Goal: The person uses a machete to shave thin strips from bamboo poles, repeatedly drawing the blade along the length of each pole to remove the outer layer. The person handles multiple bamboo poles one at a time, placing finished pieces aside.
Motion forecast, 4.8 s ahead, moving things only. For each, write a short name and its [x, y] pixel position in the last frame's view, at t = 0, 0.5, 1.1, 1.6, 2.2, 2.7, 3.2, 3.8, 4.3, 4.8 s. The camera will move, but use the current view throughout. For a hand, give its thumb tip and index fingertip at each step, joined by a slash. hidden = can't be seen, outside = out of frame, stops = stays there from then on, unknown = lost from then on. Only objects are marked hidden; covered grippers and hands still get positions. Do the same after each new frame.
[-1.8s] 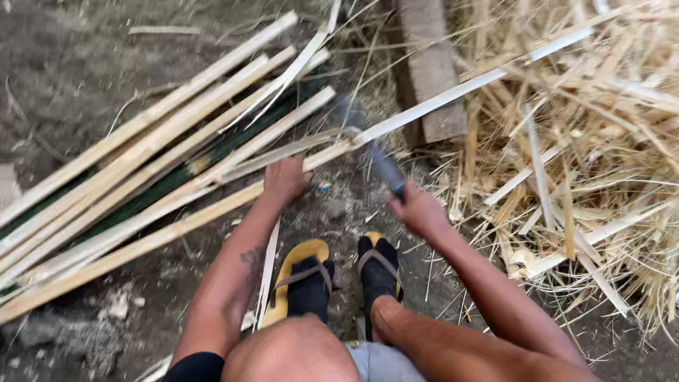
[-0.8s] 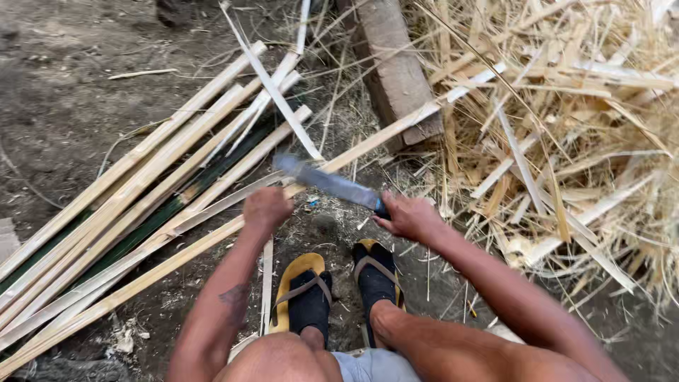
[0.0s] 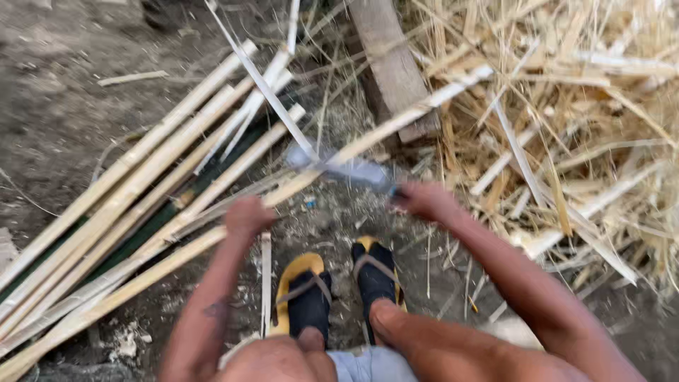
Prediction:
machete with dark handle: [350, 171] [419, 130] [398, 151] [396, 153] [395, 152] [449, 170] [429, 183] [495, 123] [431, 146] [462, 171]
long bamboo slat: [244, 218] [209, 235] [228, 218] stops
thin white bamboo strip with frayed end: [274, 70] [274, 70] [274, 70] [251, 94] [232, 68] [469, 68] [374, 78] [395, 142] [369, 167] [362, 202]
left hand: [262, 211]/[250, 210] [237, 229]/[221, 222] [303, 152]/[330, 127] [303, 78]/[292, 51] [241, 97]/[245, 90] [512, 58]/[480, 13] [328, 94]/[326, 99] [357, 157]/[358, 161] [360, 176]/[347, 170] [361, 199]/[353, 191]
right hand: [394, 202]/[398, 197] [408, 180]/[420, 187] [392, 202]/[412, 205] [392, 205]/[410, 203] [390, 204]/[405, 210] [418, 203]/[425, 204] [413, 206]/[419, 202] [451, 197]/[447, 184] [429, 176]/[429, 192] [452, 199]/[441, 211]

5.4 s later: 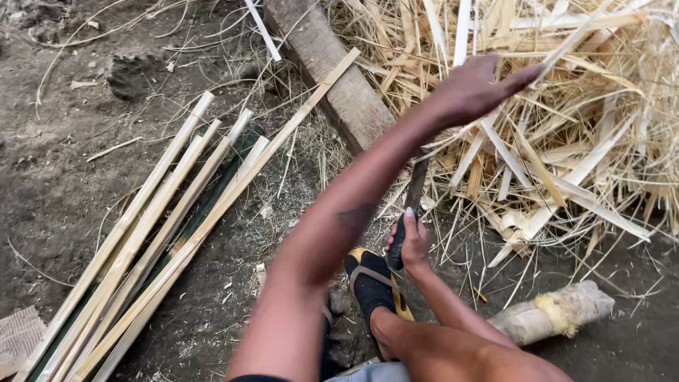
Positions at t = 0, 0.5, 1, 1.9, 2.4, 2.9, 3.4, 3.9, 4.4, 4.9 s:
machete with dark handle: [415, 191] [402, 190] [472, 179] [385, 150] [349, 150] [378, 114] [306, 208] [312, 173] [317, 159] [344, 105]
long bamboo slat: [217, 210] [217, 210] [196, 235] [210, 217] [318, 145] [310, 151] [304, 152] [306, 158] [301, 158] [301, 169]
thin white bamboo strip with frayed end: [525, 83] [513, 56] stops
left hand: [535, 80]/[504, 89] [256, 152]/[254, 152] [210, 221]/[206, 220] [221, 249]/[189, 227] [290, 191]/[271, 182] [275, 225]/[272, 230] [277, 222]/[277, 224] [276, 224]/[275, 232] [268, 233]/[267, 244] [244, 264]/[235, 275]
right hand: [410, 212]/[399, 223] [387, 236]/[388, 239] [443, 204]/[445, 210] [377, 191]/[384, 195] [372, 201]/[386, 177] [395, 160]/[415, 163] [341, 220]/[358, 211] [341, 207]/[362, 200] [352, 195]/[370, 186] [370, 144]/[391, 140]

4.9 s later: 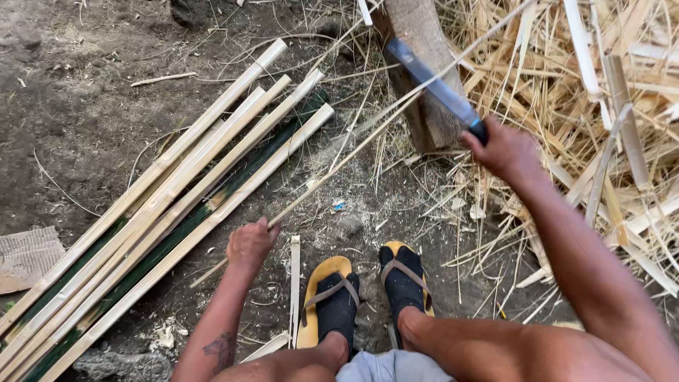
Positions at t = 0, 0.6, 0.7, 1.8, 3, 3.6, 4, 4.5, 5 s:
machete with dark handle: [437, 90] [455, 76] [388, 139] [351, 169] [387, 138] [346, 189] [360, 149] [350, 176] [428, 103]
long bamboo slat: [366, 143] [358, 133] [375, 123] [365, 128] [370, 117] [384, 128] [368, 124] [376, 124] [356, 134]
left hand: [279, 222]/[266, 229] [260, 214]/[247, 213] [286, 199]/[274, 197] [265, 216]/[260, 222] [281, 185]/[273, 194] [309, 193]/[296, 196] [315, 188]/[309, 197] [302, 196]/[294, 202] [250, 227]/[247, 223]
right hand: [452, 140]/[473, 142] [468, 122]/[484, 123] [409, 182]/[424, 177] [402, 193]/[420, 189] [424, 181]/[437, 179] [387, 224]/[402, 209] [385, 206]/[406, 201] [396, 205]/[412, 191] [456, 155]/[471, 155]

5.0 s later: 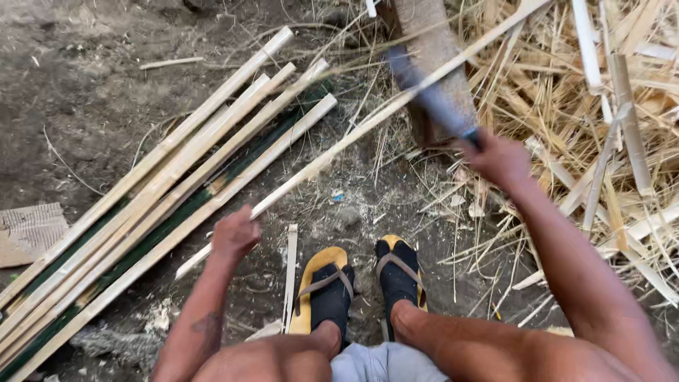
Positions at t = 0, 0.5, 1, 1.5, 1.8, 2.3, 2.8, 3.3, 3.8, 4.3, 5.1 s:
machete with dark handle: [433, 101] [347, 172] [374, 148] [344, 175] [457, 74] [373, 164] [348, 187] [424, 123] [459, 92] [408, 146] [440, 104]
long bamboo slat: [361, 131] [378, 126] [377, 126] [372, 125] [352, 134] [360, 149] [340, 159] [340, 158] [319, 172] [323, 165] [308, 176]
left hand: [254, 220]/[251, 217] [322, 177]/[314, 183] [321, 179]/[313, 188] [299, 191]/[291, 197] [259, 212]/[253, 219] [336, 168]/[331, 179] [298, 189]/[293, 194] [323, 169]/[322, 172] [300, 189]/[292, 188] [323, 171]/[311, 180] [286, 193]/[276, 199]
right hand: [459, 152]/[474, 153] [386, 206]/[402, 201] [394, 198]/[411, 195] [389, 207]/[403, 201] [472, 127]/[493, 125] [412, 198]/[427, 193] [400, 212]/[415, 206] [434, 175]/[451, 176] [468, 143]/[489, 144] [420, 179]/[436, 181] [469, 148]/[471, 141]

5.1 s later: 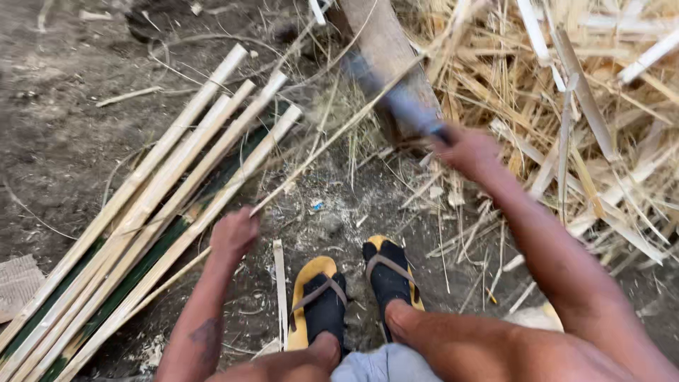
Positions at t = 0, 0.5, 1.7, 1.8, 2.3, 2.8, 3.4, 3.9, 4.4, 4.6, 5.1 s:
machete with dark handle: [398, 101] [560, 31] [362, 130] [352, 159] [336, 183] [351, 171] [407, 104] [439, 77] [349, 163] [428, 93] [375, 149]
long bamboo slat: [281, 189] [280, 192] [311, 180] [311, 184] [290, 191] [303, 186] [290, 196] [282, 192] [303, 172] [292, 196] [316, 180]
left hand: [260, 209]/[252, 216] [245, 227]/[238, 231] [313, 187]/[307, 194] [312, 190]/[307, 195] [280, 212]/[277, 222] [303, 193]/[297, 204] [285, 203]/[284, 210] [268, 209]/[251, 222] [315, 172]/[311, 180] [266, 219]/[261, 222] [327, 181]/[322, 193]
right hand: [432, 140]/[434, 133] [549, 79]/[569, 88] [383, 191]/[402, 189] [381, 198]/[397, 191] [390, 206]/[404, 196] [383, 199]/[402, 200] [422, 156]/[437, 161] [463, 124]/[484, 125] [399, 190]/[417, 182] [439, 138]/[457, 131] [404, 187]/[419, 187]

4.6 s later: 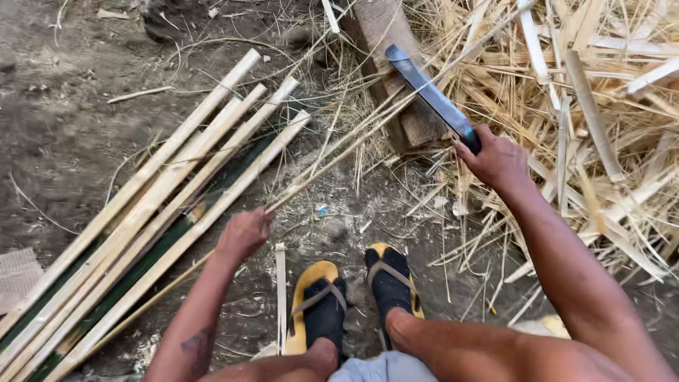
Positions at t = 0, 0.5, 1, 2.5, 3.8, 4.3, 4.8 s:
machete with dark handle: [433, 98] [378, 151] [386, 124] [417, 101] [436, 88] [345, 175] [346, 176]
long bamboo slat: [292, 194] [316, 179] [278, 188] [270, 199] [272, 202] [298, 186] [278, 191]
left hand: [265, 217]/[259, 219] [327, 181]/[322, 192] [282, 199]/[277, 204] [243, 221]/[231, 235] [252, 216]/[246, 230] [304, 188]/[300, 196] [273, 202]/[262, 210]
right hand: [442, 143]/[460, 136] [405, 190]/[420, 191] [411, 174]/[426, 167] [445, 146]/[456, 143] [449, 141]/[463, 133] [382, 212]/[397, 201] [396, 209]/[409, 202]

